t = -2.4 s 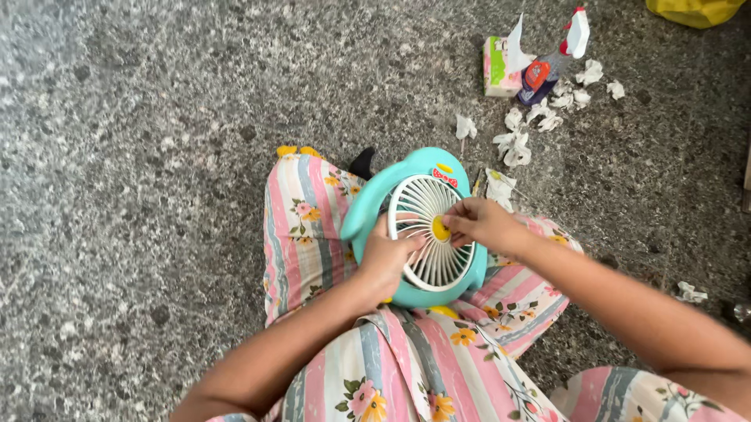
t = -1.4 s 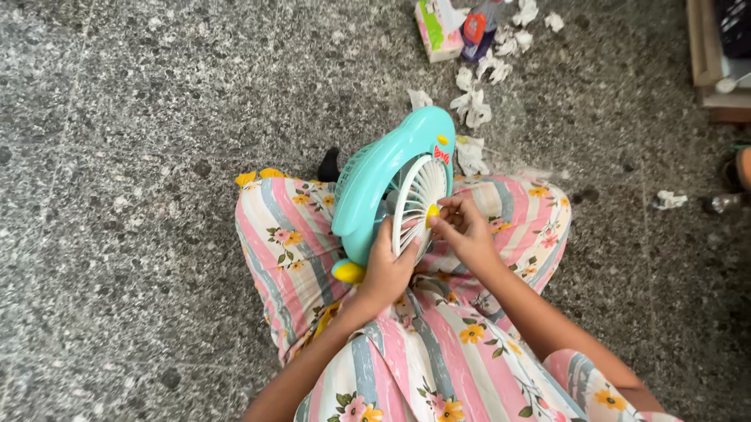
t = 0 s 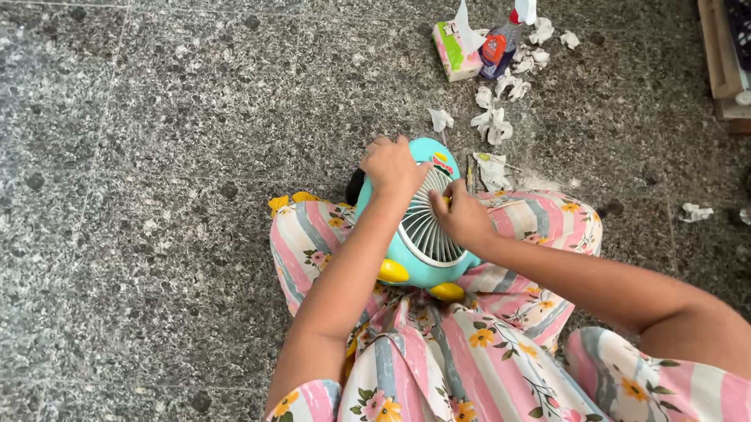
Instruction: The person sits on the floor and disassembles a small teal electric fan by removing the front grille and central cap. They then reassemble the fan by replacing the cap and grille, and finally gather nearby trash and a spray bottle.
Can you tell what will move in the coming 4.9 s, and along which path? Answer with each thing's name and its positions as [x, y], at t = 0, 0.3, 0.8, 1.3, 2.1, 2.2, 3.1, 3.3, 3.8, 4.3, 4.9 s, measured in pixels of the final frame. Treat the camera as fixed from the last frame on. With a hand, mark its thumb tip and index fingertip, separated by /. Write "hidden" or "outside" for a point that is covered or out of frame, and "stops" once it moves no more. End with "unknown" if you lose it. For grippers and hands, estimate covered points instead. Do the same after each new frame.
teal penguin-shaped fan body: [418, 217] [420, 220] [421, 227] [423, 236] [418, 251] [418, 252] [412, 252] [411, 254] [403, 251] stops
white round fan grille: [434, 216] [437, 219] [442, 233] [442, 233] [424, 266] [425, 268] [426, 273] [430, 267] [492, 199] [467, 210] [448, 242]
yellow round fan cap: [446, 202] [457, 204] [481, 209] [503, 234] [479, 230] [476, 229] hidden hidden [546, 240] [524, 242] [509, 261]
left hand: [433, 167]/[400, 146] [435, 171]/[403, 155] [427, 176]/[396, 164] [418, 190]/[386, 180] [384, 224]/[374, 220] [384, 226]/[376, 219] [390, 235]/[375, 226] [383, 231]/[374, 219] [428, 272]/[432, 258] [422, 257]/[411, 249] [371, 227]/[374, 222]
right hand: [431, 197]/[450, 197] [442, 212]/[446, 205] [489, 187]/[475, 201] [516, 233]/[493, 231] [459, 229]/[462, 215] [452, 228]/[456, 209] [468, 263]/[465, 248] [482, 267]/[481, 252] [525, 229]/[533, 222] [502, 235]/[510, 226] [486, 258]/[492, 247]

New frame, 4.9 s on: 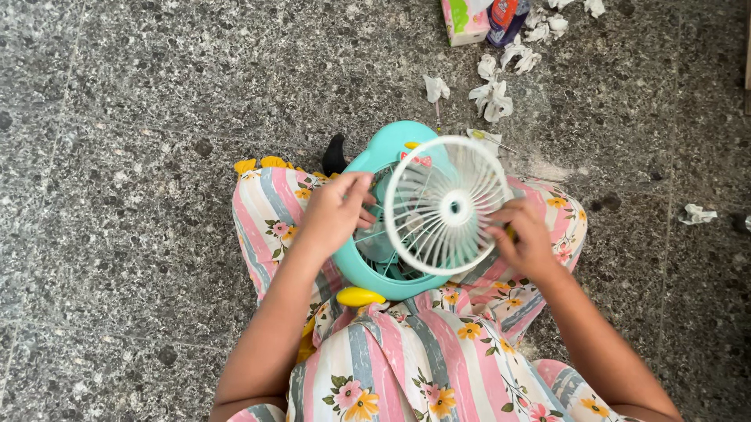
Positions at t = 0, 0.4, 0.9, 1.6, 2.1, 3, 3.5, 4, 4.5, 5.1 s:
white round fan grille: [448, 206] [415, 223] [412, 221] [412, 226] [413, 229] [415, 227] [415, 227] [400, 208] [375, 182] [412, 223]
yellow round fan cap: [510, 233] [496, 233] [477, 232] hidden hidden hidden hidden hidden [491, 208] [466, 228]
small white plastic ring nut: hidden hidden hidden hidden hidden hidden hidden hidden [466, 200] [444, 218]
left hand: [370, 186]/[375, 181] [377, 206]/[360, 196] [372, 205]/[365, 179] [417, 227]/[399, 165] [413, 226]/[398, 170] [411, 223]/[402, 171] [413, 223]/[405, 169] [349, 158]/[353, 159] [308, 145]/[318, 144] [385, 174]/[375, 170]
right hand: [487, 229]/[494, 218] [454, 241]/[455, 229] [451, 234]/[456, 214] [450, 240]/[443, 205] [447, 243]/[451, 189] [444, 173]/[433, 153] [450, 185]/[453, 191] [467, 191]/[449, 190] [462, 212]/[464, 187] [436, 235]/[438, 207]

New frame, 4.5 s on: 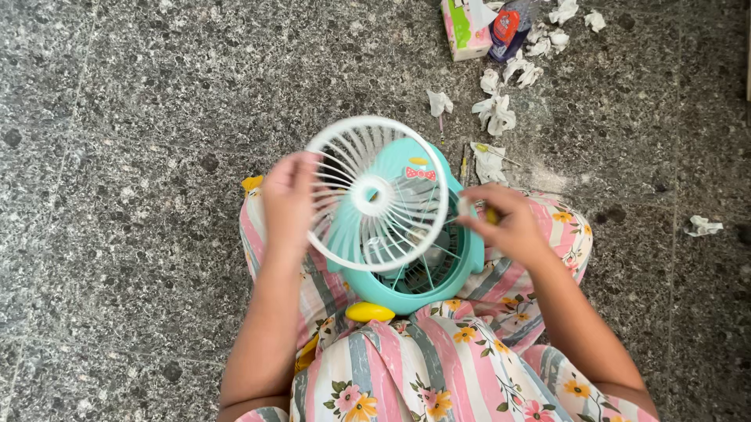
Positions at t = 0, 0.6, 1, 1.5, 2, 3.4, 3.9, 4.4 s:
white round fan grille: [374, 193] [411, 235] [405, 236] [404, 240] [409, 240] [430, 237] [419, 241] [412, 223]
yellow round fan cap: [492, 216] [467, 236] [462, 237] [457, 237] [465, 195] [514, 203] [481, 216] hidden
small white plastic ring nut: [466, 209] [445, 227] [440, 227] [436, 230] [446, 185] hidden hidden hidden
left hand: [309, 159]/[319, 158] [386, 185]/[375, 182] [404, 208]/[407, 189] [413, 262]/[421, 213] [404, 192]/[395, 173] [411, 195]/[404, 180] [382, 187]/[378, 186] [376, 174]/[364, 176]
right hand: [463, 220]/[464, 196] [438, 244]/[438, 216] [437, 243]/[436, 217] [434, 246]/[432, 219] [444, 192]/[447, 175] [488, 202]/[481, 205] [457, 207]/[457, 201] [450, 223]/[452, 212]

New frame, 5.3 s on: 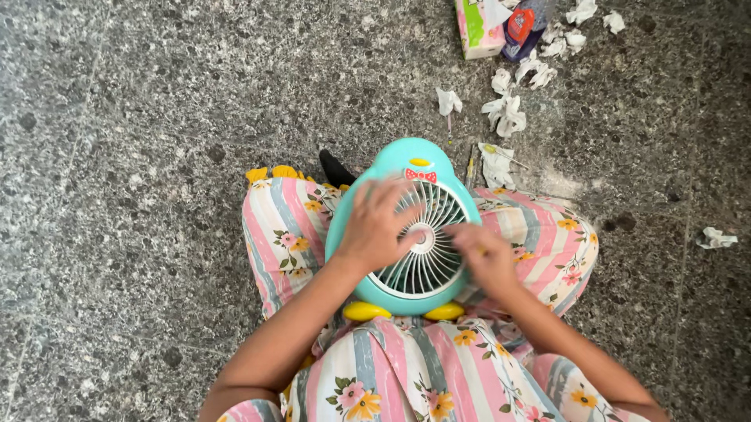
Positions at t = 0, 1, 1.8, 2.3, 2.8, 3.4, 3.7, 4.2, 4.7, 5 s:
teal penguin-shaped fan body: [406, 229] [411, 229] [412, 228] [414, 227] [419, 225] [421, 226] [421, 226] [437, 229] stops
white round fan grille: [418, 239] [414, 241] [410, 237] [409, 234] [426, 237] [426, 237] [426, 237] [426, 237] [440, 239] [436, 242]
yellow round fan cap: hidden [461, 243] hidden hidden [483, 218] [472, 218] [480, 221] [468, 237] [462, 238] [455, 241]
left hand: [428, 232]/[423, 201] [434, 268]/[433, 213] [434, 274]/[432, 214] [430, 265]/[425, 199] [379, 197]/[358, 163] [460, 220]/[463, 204] [459, 221]/[459, 199] [406, 189]/[386, 157] [442, 255]/[450, 212] [453, 267]/[458, 212]
right hand: [459, 235]/[452, 229] [435, 253]/[435, 229] [435, 248]/[428, 233] [467, 215]/[460, 208] [483, 230]/[477, 203] [477, 239]/[476, 199] [472, 244]/[476, 206] [475, 254]/[459, 229] [471, 254]/[454, 229] [469, 254]/[452, 236]

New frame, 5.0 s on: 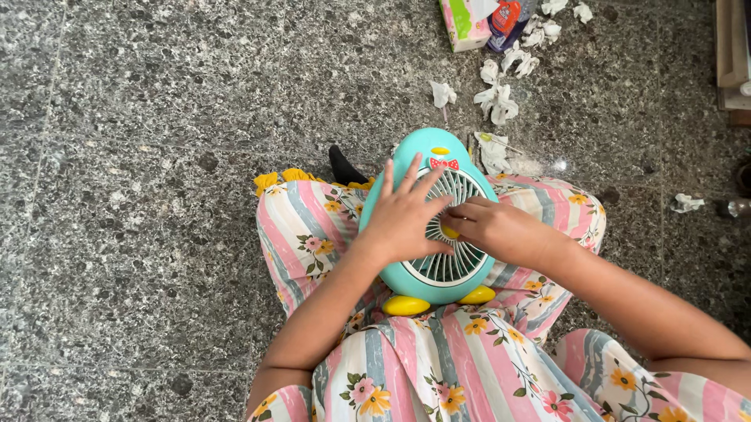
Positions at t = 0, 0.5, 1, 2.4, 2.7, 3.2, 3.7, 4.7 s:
teal penguin-shaped fan body: [432, 218] [425, 216] [432, 208] [443, 190] [445, 189] [446, 185] [444, 184] [439, 202]
white round fan grille: [445, 226] [436, 226] [436, 213] [472, 203] [475, 202] [475, 197] [472, 195] [467, 216]
yellow round fan cap: [451, 229] [449, 218] [463, 209] [450, 174] [452, 171] [452, 161] [447, 164] [449, 197]
left hand: [449, 255]/[451, 200] [451, 251]/[451, 199] [456, 243]/[456, 192] [451, 203]/[447, 156] [452, 200]/[446, 151] [451, 194]/[442, 152] [450, 192]/[439, 151] [452, 230]/[448, 177]
right hand: [465, 241]/[447, 224] [448, 235]/[470, 221] [471, 226]/[459, 201] [439, 178]/[454, 164] [434, 165]/[462, 154] [463, 163]/[447, 155] [454, 170]/[446, 160] [450, 193]/[456, 188]

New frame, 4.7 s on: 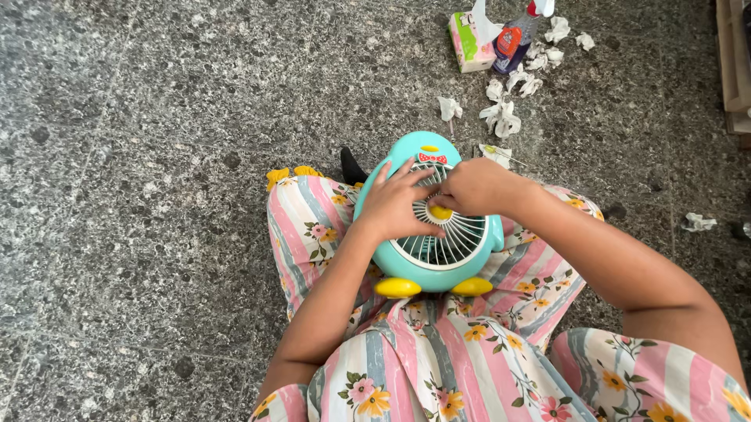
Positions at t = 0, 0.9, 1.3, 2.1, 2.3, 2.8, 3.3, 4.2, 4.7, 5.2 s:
white round fan grille: [439, 216] [439, 233] [440, 235] [436, 238] [435, 236] [434, 238] [436, 230] [434, 231] stops
yellow round fan cap: [440, 210] [440, 227] [443, 233] [438, 232] stops
left hand: [442, 241]/[440, 192] [441, 258]/[438, 202] [444, 261]/[440, 203] [441, 262]/[438, 205] [441, 263]/[436, 205] [441, 262]/[435, 206] [441, 257]/[435, 197] [420, 226]/[426, 189] [412, 207]/[387, 161] [388, 188]/[370, 180]
right hand: [440, 205]/[448, 202] [453, 234]/[439, 220] [437, 231]/[454, 217] [446, 242]/[445, 223] [431, 238]/[449, 226] [447, 245]/[443, 229] [433, 225]/[454, 224] [445, 229]/[440, 211] [425, 239]/[443, 224] [481, 172]/[488, 182]

